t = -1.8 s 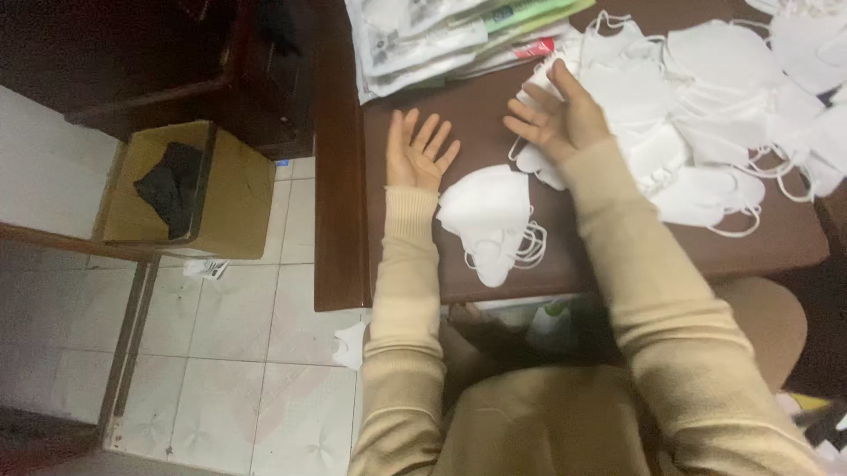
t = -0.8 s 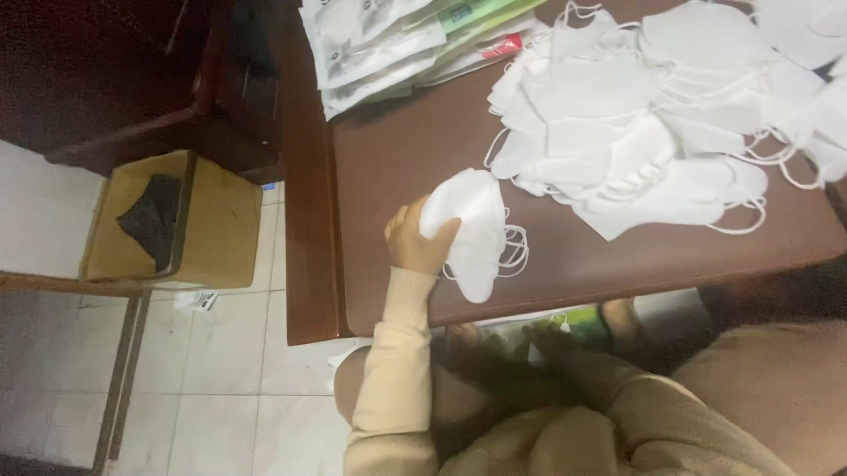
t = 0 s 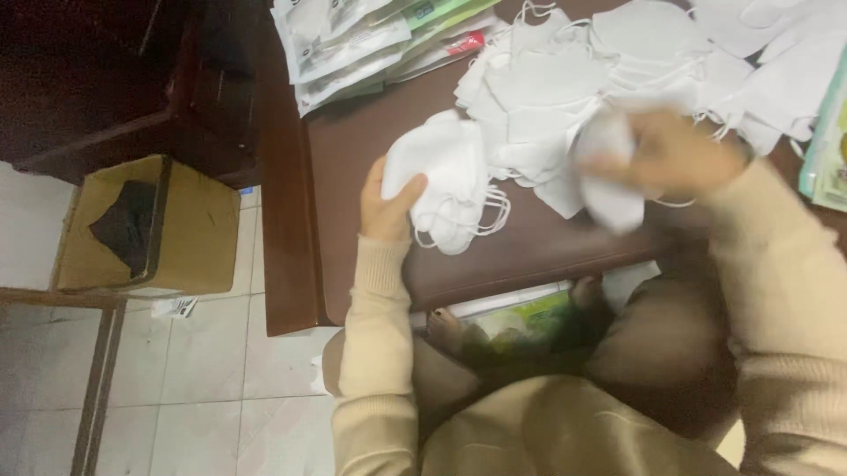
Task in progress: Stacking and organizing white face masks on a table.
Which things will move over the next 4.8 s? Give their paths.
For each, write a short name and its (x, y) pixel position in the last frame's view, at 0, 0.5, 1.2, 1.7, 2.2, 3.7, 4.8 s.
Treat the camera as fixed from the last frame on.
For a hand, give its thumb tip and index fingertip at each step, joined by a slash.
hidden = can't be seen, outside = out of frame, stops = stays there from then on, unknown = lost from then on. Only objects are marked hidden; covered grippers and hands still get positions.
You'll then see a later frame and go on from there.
stack of white face masks: (439, 175) (503, 149) (440, 93) (461, 107) (477, 111) (479, 110) (464, 111)
white face mask: (609, 169) (647, 40) hidden hidden hidden hidden hidden
white face mask: hidden hidden (525, 111) (525, 102) (502, 94) hidden hidden
left hand: (422, 179)/(403, 154) (469, 68)/(456, 52) (410, 90)/(365, 78) (420, 99)/(418, 80) (450, 89)/(459, 78) (438, 97)/(445, 89) (428, 104)/(427, 90)
right hand: (585, 166)/(583, 154) (658, 44)/(676, 52) (545, 78)/(554, 72) (535, 85)/(546, 82) (538, 82)/(553, 67) (602, 39)/(622, 29) (565, 74)/(576, 65)

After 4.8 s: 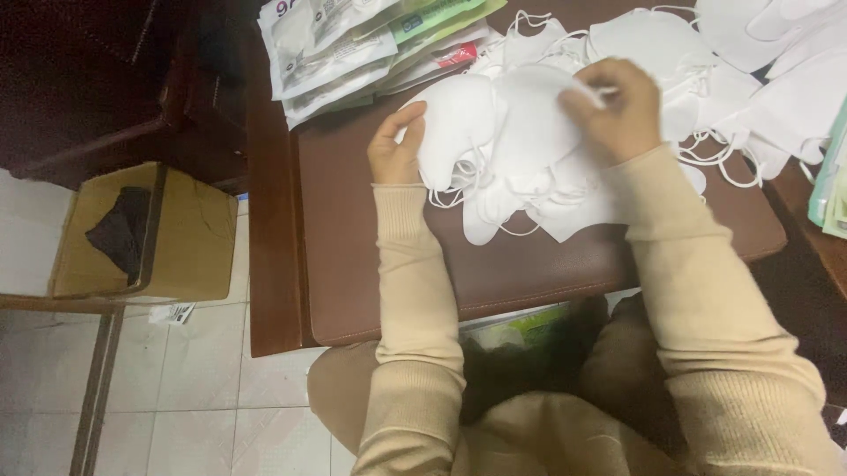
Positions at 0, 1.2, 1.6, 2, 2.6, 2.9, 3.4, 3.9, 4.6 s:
stack of white face masks: (458, 128) (456, 137) (458, 140) (454, 127) (449, 129) (450, 130) (477, 150) (432, 125) (473, 155)
white face mask: hidden (531, 121) (533, 81) (454, 114) hidden hidden hidden hidden hidden
white face mask: hidden hidden hidden (536, 120) (533, 94) (555, 62) (486, 130) hidden hidden
white face mask: hidden hidden hidden hidden hidden hidden hidden (501, 180) (499, 143)
left hand: (420, 120)/(420, 106) (421, 120)/(418, 105) (423, 105)/(427, 98) (422, 113)/(418, 98) (419, 120)/(415, 106) (415, 120)/(417, 103) (458, 126)/(451, 113) (404, 116)/(363, 85) (445, 121)/(457, 113)
right hand: (564, 90)/(574, 82) (538, 124)/(554, 80) (569, 71)/(580, 82) (554, 98)/(556, 81) (563, 108)/(551, 93) (619, 47)/(606, 42) (535, 95)/(537, 85) (518, 153)/(529, 137) (532, 105)/(541, 99)

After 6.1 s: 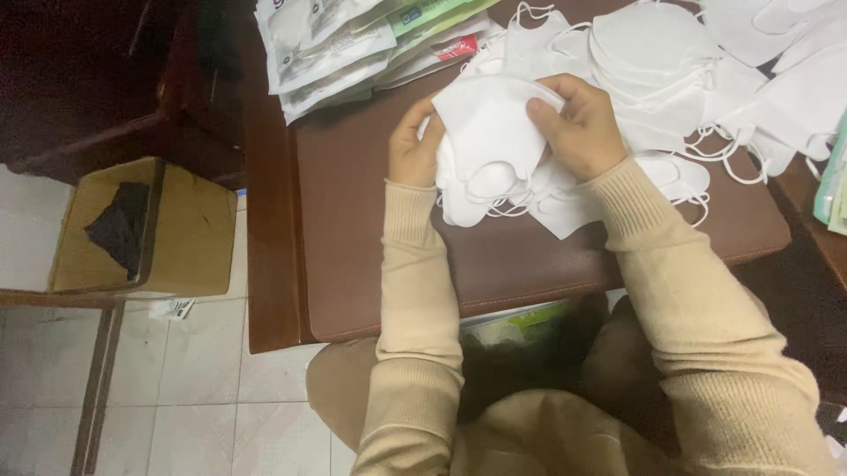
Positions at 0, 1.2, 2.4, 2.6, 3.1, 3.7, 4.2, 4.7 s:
stack of white face masks: (483, 145) (449, 132) (436, 131) (437, 132) (440, 132) (444, 135) (479, 157) (414, 123)
white face mask: hidden hidden (537, 118) (537, 118) (539, 111) (564, 59) (489, 141) hidden
left hand: (445, 111)/(447, 97) (408, 108)/(410, 97) (396, 111)/(402, 101) (396, 109)/(402, 98) (398, 109)/(404, 98) (405, 111)/(406, 103) (444, 117)/(451, 114) (374, 102)/(381, 98)
right hand: (531, 102)/(529, 93) (627, 21)/(624, 23) (591, 79)/(570, 78) (565, 131)/(554, 96) (579, 107)/(563, 95) (620, 47)/(621, 45) (518, 119)/(513, 108) (527, 151)/(521, 110)

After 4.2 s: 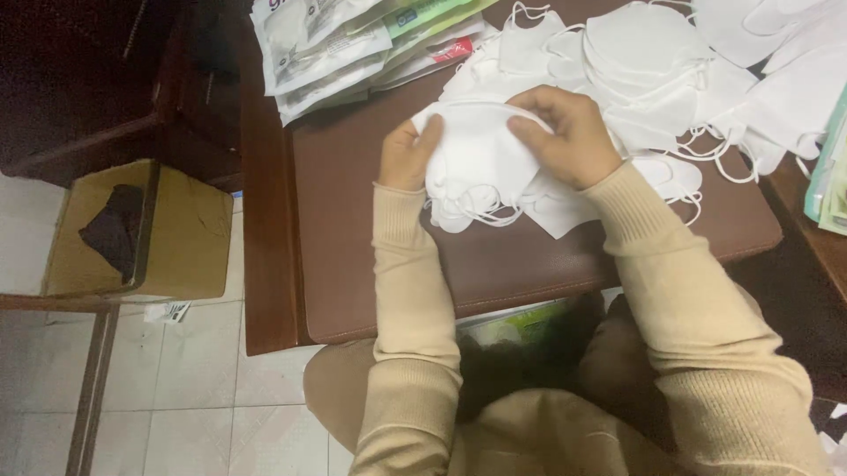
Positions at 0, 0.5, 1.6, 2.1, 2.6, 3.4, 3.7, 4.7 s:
stack of white face masks: (474, 159) (409, 126) (460, 150) (420, 127) (417, 124) (470, 137) (466, 138) (432, 124)
white face mask: hidden (501, 110) (497, 131) (424, 118) hidden hidden hidden hidden
white face mask: hidden hidden hidden (509, 122) (509, 97) (479, 132) (468, 133) hidden
left hand: (439, 120)/(446, 117) (369, 105)/(376, 101) (432, 113)/(433, 105) (379, 111)/(386, 102) (377, 112)/(384, 98) (420, 106)/(434, 100) (433, 117)/(433, 106) (400, 114)/(406, 101)
right hand: (512, 121)/(507, 110) (521, 153)/(515, 113) (538, 87)/(534, 94) (520, 114)/(522, 91) (545, 89)/(537, 80) (521, 97)/(518, 59) (521, 103)/(521, 76) (543, 161)/(518, 130)

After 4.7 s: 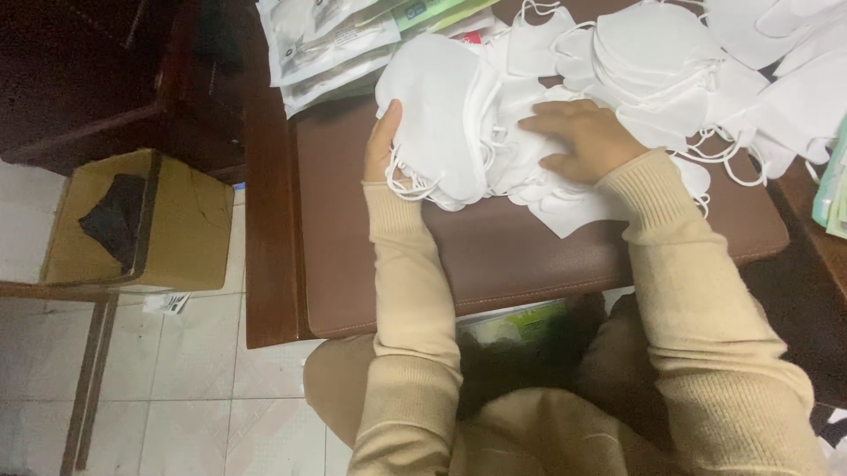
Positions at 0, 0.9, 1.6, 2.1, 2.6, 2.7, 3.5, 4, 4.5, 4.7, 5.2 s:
stack of white face masks: (437, 119) (487, 130) (509, 136) (498, 132) (492, 136) (486, 138) (464, 129) (453, 125) (466, 126) stops
white face mask: (532, 139) (559, 117) (532, 119) (520, 116) hidden hidden hidden hidden hidden hidden hidden
white face mask: hidden hidden hidden hidden (630, 89) (576, 139) hidden hidden hidden hidden hidden
white face mask: hidden hidden hidden hidden hidden hidden hidden hidden (535, 133) (538, 136) (555, 108)
left hand: (404, 108)/(411, 95) (473, 110)/(470, 106) (471, 108)/(468, 92) (465, 108)/(458, 91) (459, 116)/(474, 111) (462, 119)/(473, 101) (427, 103)/(432, 95) (420, 104)/(432, 96) (430, 104)/(431, 92) stops
right hand: (547, 159)/(523, 127) (592, 69)/(594, 55) (561, 85)/(559, 75) (563, 132)/(565, 73) (681, 42)/(686, 7) (607, 84)/(610, 64) (577, 174)/(568, 127) (520, 117)/(538, 82) (514, 126)/(531, 90) (540, 115)/(539, 85) (609, 102)/(618, 97)

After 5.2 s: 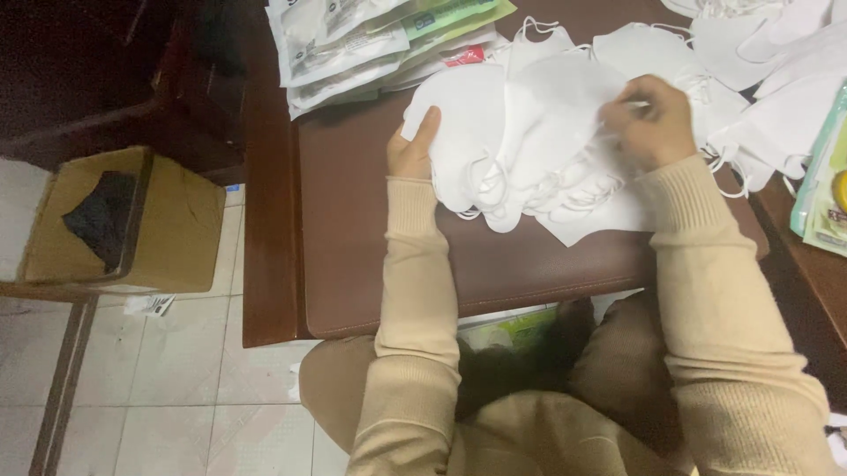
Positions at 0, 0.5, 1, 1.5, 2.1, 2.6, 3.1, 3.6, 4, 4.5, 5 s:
stack of white face masks: (466, 135) (485, 143) (463, 131) (455, 127) (493, 132) (496, 138) (490, 142) (492, 143) (497, 147) (501, 138) (462, 118)
white face mask: (553, 119) (514, 123) hidden hidden hidden hidden hidden hidden hidden hidden hidden
white face mask: hidden hidden hidden (549, 144) (612, 52) (506, 121) hidden hidden hidden hidden hidden
white face mask: hidden hidden hidden hidden hidden hidden (578, 124) (611, 76) (525, 126) (511, 130) hidden
left hand: (435, 112)/(435, 105) (457, 110)/(459, 104) (439, 104)/(430, 105) (423, 113)/(423, 104) (460, 115)/(452, 118) (478, 122)/(451, 96) (459, 134)/(462, 128) (458, 129)/(459, 102) (473, 123)/(431, 82) (478, 123)/(443, 76) (440, 120)/(438, 102)
right hand: (603, 115)/(613, 110) (564, 110)/(576, 102) (515, 160)/(537, 116) (574, 128)/(573, 102) (641, 62)/(657, 53) (547, 118)/(553, 113) (593, 119)/(625, 82) (678, 53)/(689, 57) (572, 100)/(581, 104) (556, 110)/(571, 110) (585, 121)/(626, 88)

